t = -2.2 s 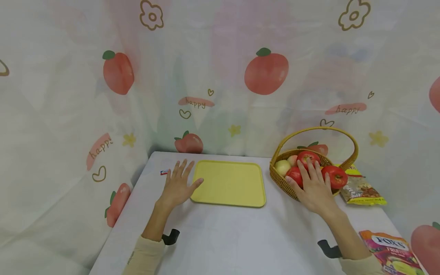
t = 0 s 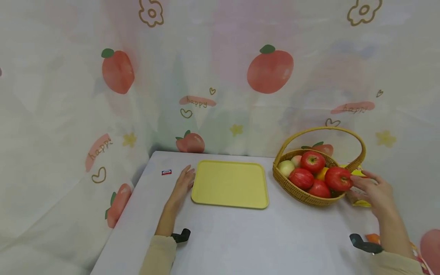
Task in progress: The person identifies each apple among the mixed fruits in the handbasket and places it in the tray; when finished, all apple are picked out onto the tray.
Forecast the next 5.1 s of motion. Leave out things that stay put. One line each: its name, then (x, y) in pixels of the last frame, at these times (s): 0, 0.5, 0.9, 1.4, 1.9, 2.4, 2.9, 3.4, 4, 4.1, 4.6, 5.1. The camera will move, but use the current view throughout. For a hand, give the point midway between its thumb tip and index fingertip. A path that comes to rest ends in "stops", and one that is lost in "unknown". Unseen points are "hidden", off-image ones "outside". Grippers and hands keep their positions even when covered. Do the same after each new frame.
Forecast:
red apple: (338, 179) (336, 178) (334, 176) (333, 176) (336, 175) (339, 174) (333, 173) (323, 171) (304, 169) (301, 169) (283, 167) (270, 163)
left hand: (200, 169) (200, 174) (199, 178) stops
right hand: (361, 172) (358, 171) (357, 168) (357, 168) (360, 169) (363, 167) (356, 165) (344, 163) (325, 160) (322, 159) (303, 158) (290, 153)

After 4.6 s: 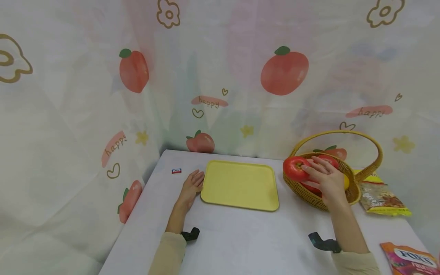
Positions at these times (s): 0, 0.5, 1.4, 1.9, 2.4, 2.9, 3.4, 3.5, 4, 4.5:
red apple: (297, 169) (284, 165) (263, 162) (253, 164) (245, 164) (238, 164) (232, 164) (231, 164) (223, 165) (219, 166)
right hand: (316, 161) (302, 156) (279, 153) (268, 155) (259, 156) (252, 156) (245, 157) (244, 157) (237, 158) (232, 159)

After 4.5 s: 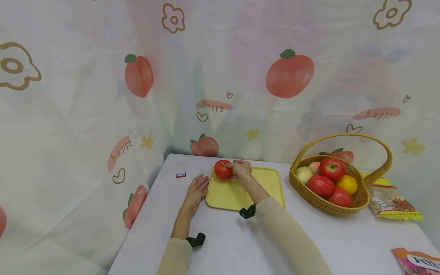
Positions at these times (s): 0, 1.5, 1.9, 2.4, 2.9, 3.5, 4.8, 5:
right hand: (237, 162) (251, 154) (268, 152) (291, 148) (314, 149) (335, 149) (354, 157) (351, 159)

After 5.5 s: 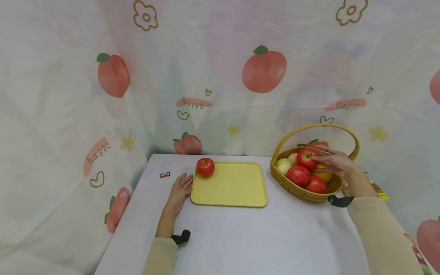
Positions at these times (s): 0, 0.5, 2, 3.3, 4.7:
red apple: (308, 158) (309, 158) (305, 154) (263, 154) (235, 158)
right hand: (322, 151) (321, 150) (321, 148) (277, 148) (247, 152)

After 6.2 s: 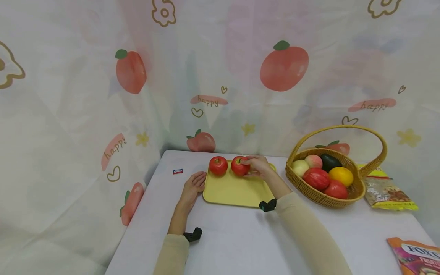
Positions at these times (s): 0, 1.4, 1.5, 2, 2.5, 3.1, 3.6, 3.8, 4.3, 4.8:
right hand: (251, 160) (267, 154) (269, 153) (285, 149) (304, 149) (325, 153) (336, 159) (339, 161) (338, 162) (338, 168)

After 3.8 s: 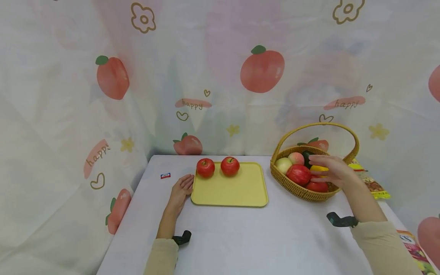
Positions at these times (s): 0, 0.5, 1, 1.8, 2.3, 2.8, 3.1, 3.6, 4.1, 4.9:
mottled red apple-like fruit: (298, 175) (298, 175) (298, 172) (297, 171) (296, 169) (296, 169) (297, 166) (291, 163) (284, 162) (273, 165)
right hand: (317, 156) (316, 157) (317, 163) (310, 162) (307, 160) (308, 159) (308, 157) (303, 154) (296, 154) (285, 155)

